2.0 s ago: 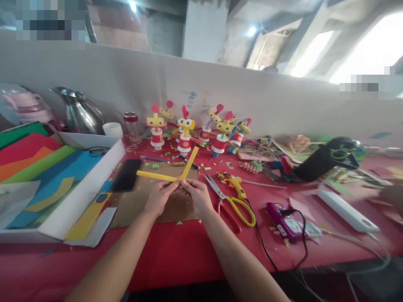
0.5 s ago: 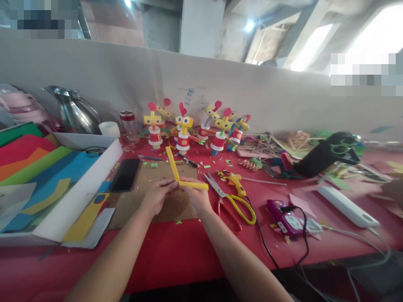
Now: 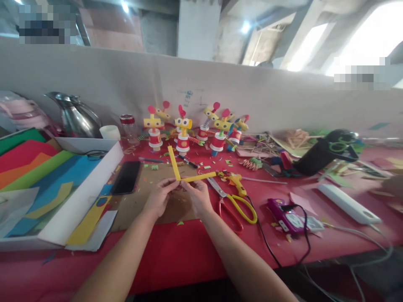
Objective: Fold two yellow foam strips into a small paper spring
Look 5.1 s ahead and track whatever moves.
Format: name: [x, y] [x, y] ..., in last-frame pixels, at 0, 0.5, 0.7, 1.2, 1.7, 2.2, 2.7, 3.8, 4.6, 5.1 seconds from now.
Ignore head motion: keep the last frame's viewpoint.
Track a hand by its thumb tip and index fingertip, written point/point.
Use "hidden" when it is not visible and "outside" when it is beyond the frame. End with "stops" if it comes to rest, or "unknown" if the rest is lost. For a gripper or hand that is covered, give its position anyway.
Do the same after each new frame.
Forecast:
left hand: [180, 182]/[181, 180] [179, 183]/[179, 182] [177, 181]/[177, 181] [178, 182]/[174, 182] [181, 183]/[179, 180] [180, 184]/[179, 181] [181, 184]/[178, 179] [175, 182]/[171, 180] [177, 183]/[175, 180] [177, 182]/[175, 180]
right hand: [183, 181]/[182, 179] [180, 184]/[182, 179] [177, 187]/[179, 180] [178, 186]/[179, 180] stops

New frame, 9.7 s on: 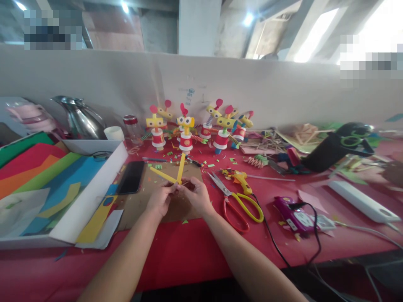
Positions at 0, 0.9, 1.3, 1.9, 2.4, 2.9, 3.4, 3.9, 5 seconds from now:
left hand: [180, 184]/[178, 182] [183, 182]/[183, 182] [184, 182]/[184, 183] [182, 183]/[181, 182] [182, 182]/[181, 183] [182, 181]/[182, 182] [181, 181]/[182, 180] [181, 181]/[181, 182] [186, 182]/[188, 185]
right hand: [179, 186]/[179, 180] [184, 181]/[182, 181] [185, 181]/[184, 180] [185, 181]/[185, 179] [184, 182]/[183, 180] [183, 185]/[182, 180] [181, 184]/[179, 180] [183, 183]/[181, 181] [186, 181]/[187, 184]

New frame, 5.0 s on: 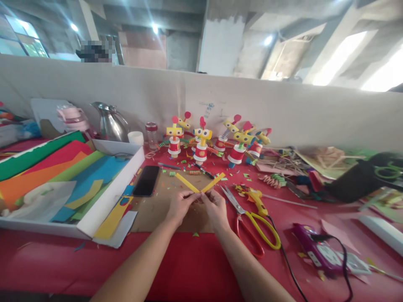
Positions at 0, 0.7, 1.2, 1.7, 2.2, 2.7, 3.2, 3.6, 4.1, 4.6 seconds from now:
joined pair of yellow foam strips: [200, 192] [199, 190] [199, 191] [197, 191] [197, 194] [192, 188] [192, 188] [191, 189] [189, 189] [188, 188]
left hand: [202, 193]/[202, 196] [199, 192]/[200, 193] [198, 192]/[200, 193] [197, 192]/[198, 193] [200, 196]/[200, 193] [193, 190]/[194, 186] [192, 190]/[192, 190] [192, 190]/[191, 189] [193, 190]/[190, 192] [190, 188]/[187, 189]
right hand: [201, 192]/[201, 195] [201, 191]/[201, 192] [199, 193]/[202, 192] [198, 192]/[199, 189] [198, 193]/[204, 193] [192, 187]/[198, 188] [195, 189]/[195, 191] [193, 190]/[192, 192] [192, 190]/[192, 193] [210, 183]/[210, 184]

